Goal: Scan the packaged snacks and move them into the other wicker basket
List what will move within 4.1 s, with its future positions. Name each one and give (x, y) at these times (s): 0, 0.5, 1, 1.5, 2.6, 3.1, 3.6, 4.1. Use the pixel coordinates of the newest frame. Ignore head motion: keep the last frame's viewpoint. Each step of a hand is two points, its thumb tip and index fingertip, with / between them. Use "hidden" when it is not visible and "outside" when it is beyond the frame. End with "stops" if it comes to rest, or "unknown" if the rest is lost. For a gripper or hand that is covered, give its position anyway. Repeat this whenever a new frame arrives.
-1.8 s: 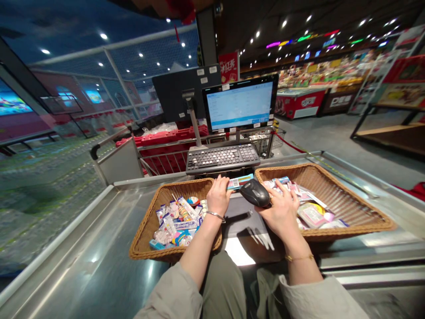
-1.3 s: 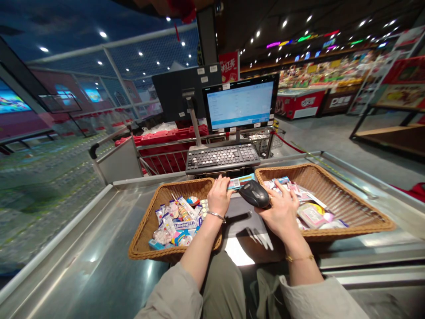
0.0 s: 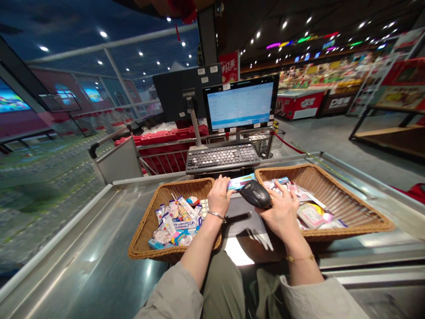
black barcode scanner: (256, 194) (260, 192) (292, 189) (325, 192) (334, 195) (288, 189) (265, 190) (261, 190)
light-blue striped candy pack: (240, 182) (241, 180) (261, 177) (287, 188) (277, 183) stops
left hand: (232, 190)/(231, 179) (231, 188)/(231, 177) (249, 185)/(249, 174) (269, 189)/(275, 181) (287, 207)/(280, 188) (229, 208)/(227, 193) (192, 222)/(196, 211) (197, 223)/(200, 223)
right hand: (259, 203)/(257, 197) (263, 201)/(262, 193) (289, 197)/(296, 185) (318, 198)/(328, 193) (325, 201)/(334, 200) (282, 197)/(291, 190) (261, 198)/(268, 192) (257, 199)/(263, 192)

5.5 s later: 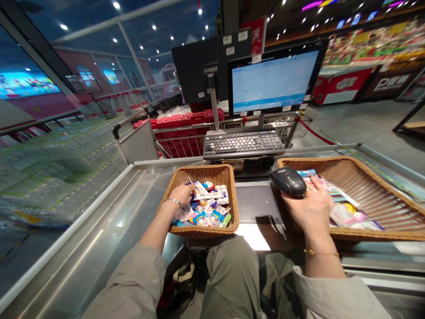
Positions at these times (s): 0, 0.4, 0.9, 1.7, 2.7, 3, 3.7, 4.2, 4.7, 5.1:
black barcode scanner: (289, 183) (288, 181) (290, 182) (290, 183) (282, 183) (278, 184) (280, 185) (283, 186) (318, 184) (365, 188)
white and navy candy stick packet: (209, 195) (213, 184) (218, 172) hidden (225, 167) (241, 165) (263, 164) (265, 164) (287, 168) (308, 179)
left hand: (192, 195)/(195, 195) (217, 192)/(218, 194) (218, 176)/(216, 176) (208, 197)/(207, 195) (215, 173)/(220, 168) (224, 173)/(232, 166) (244, 172)/(251, 165) (247, 171)/(255, 164) (269, 174)/(276, 169) (289, 180)/(295, 177)
right hand: (283, 189)/(290, 184) (283, 190)/(290, 184) (286, 189)/(291, 185) (286, 190)/(292, 185) (282, 193)/(285, 189) (279, 194)/(280, 190) (284, 194)/(283, 189) (285, 195)/(287, 189) (315, 191)/(322, 183) (354, 194)/(364, 193)

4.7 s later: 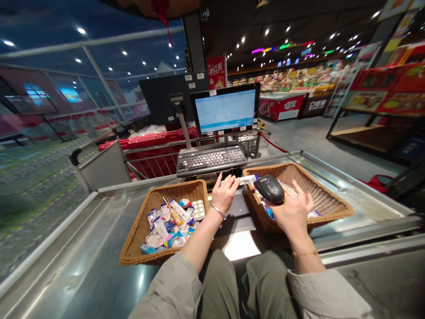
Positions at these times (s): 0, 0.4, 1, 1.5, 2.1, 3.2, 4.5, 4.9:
black barcode scanner: (269, 189) (298, 187) (317, 191) (292, 187) (254, 186) (245, 191) (233, 194) (234, 196)
white and navy candy stick packet: (246, 179) (263, 186) (277, 195) hidden hidden hidden hidden hidden
yellow twist lollipop: (175, 214) (175, 214) hidden hidden hidden hidden (208, 181) (216, 179)
left hand: (234, 185)/(239, 180) (251, 188)/(255, 185) (265, 194)/(273, 189) (242, 205)/(247, 194) (182, 211)/(188, 202) (176, 221)/(176, 218) (205, 186)/(207, 184) (212, 183)/(214, 182)
right hand: (267, 195)/(272, 187) (292, 193)/(299, 191) (309, 196)/(318, 196) (285, 194)/(292, 192) (250, 193)/(257, 189) (243, 198)/(249, 195) (235, 202)/(235, 197) (237, 202)/(237, 197)

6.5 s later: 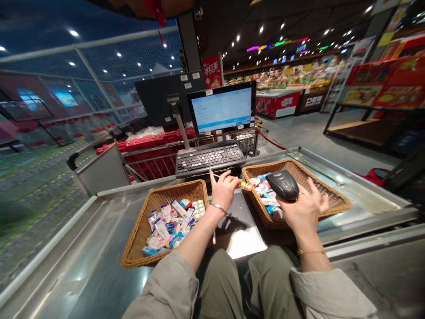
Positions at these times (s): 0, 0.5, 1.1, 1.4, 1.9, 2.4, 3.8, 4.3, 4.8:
black barcode scanner: (282, 185) (308, 187) (303, 187) (284, 185) (256, 186) (240, 191) (231, 197) (231, 200) (231, 201)
yellow twist lollipop: (244, 185) (256, 181) (263, 193) hidden hidden hidden hidden hidden hidden
white and navy candy stick packet: (179, 209) (179, 209) (179, 209) (179, 209) hidden hidden (206, 186) (216, 185) (217, 184)
left hand: (237, 184)/(243, 183) (261, 189)/(268, 190) (259, 203)/(257, 184) (235, 209)/(232, 189) (184, 209)/(189, 196) (180, 212)/(187, 210) (195, 192)/(200, 185) (207, 189)/(211, 181) (207, 190)/(211, 182)
right hand: (277, 192)/(283, 186) (299, 193)/(308, 190) (294, 193)/(304, 192) (277, 192)/(285, 189) (251, 192)/(258, 186) (238, 198)/(242, 191) (232, 206)/(233, 198) stops

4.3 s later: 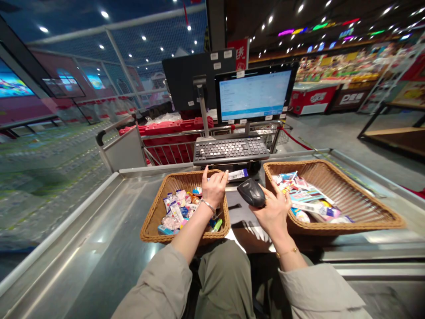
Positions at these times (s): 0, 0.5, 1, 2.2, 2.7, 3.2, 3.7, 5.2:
black barcode scanner: (252, 193) (252, 195) (256, 193) (357, 194) (355, 195) (357, 196) (361, 197) (267, 182)
white and navy candy stick packet: (236, 175) (237, 175) (238, 176) (305, 207) stops
left hand: (226, 179)/(230, 171) (226, 180)/(230, 172) (227, 180)/(231, 173) (290, 185)/(300, 185) (284, 191)/(285, 188) (295, 192)/(294, 194) (296, 191)/(303, 186) (202, 216)/(202, 203)
right hand: (252, 200)/(254, 192) (252, 202)/(253, 195) (257, 202)/(259, 195) (340, 198)/(358, 199) (338, 199)/(351, 201) (340, 199)/(355, 200) (343, 200)/(358, 203) (262, 190)/(269, 186)

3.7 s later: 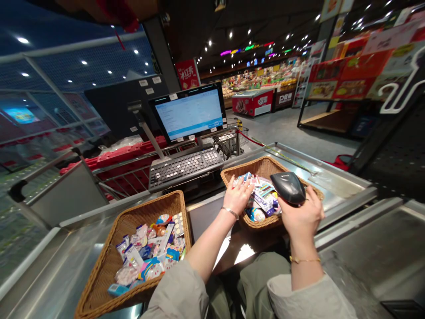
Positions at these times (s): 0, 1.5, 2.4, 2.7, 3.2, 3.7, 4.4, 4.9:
black barcode scanner: (288, 188) (217, 196) (216, 200) (217, 201) (216, 203) (217, 203) (211, 208) (208, 212)
round white wrapped candy: hidden hidden hidden (161, 260) (164, 235) (178, 220) (180, 210) (188, 201)
left hand: (249, 193)/(254, 187) (165, 252)/(166, 235) (170, 264)/(154, 257) (161, 276)/(162, 250) (161, 245)/(165, 229) (180, 228)/(177, 214) (174, 216)/(178, 204) (183, 207)/(185, 194)
right hand: (278, 195)/(289, 193) (214, 206)/(221, 199) (215, 211)/(219, 204) (216, 211)/(220, 203) (216, 213)/(220, 203) (217, 213)/(220, 202) (213, 218)/(213, 209) (213, 219)/(212, 213)

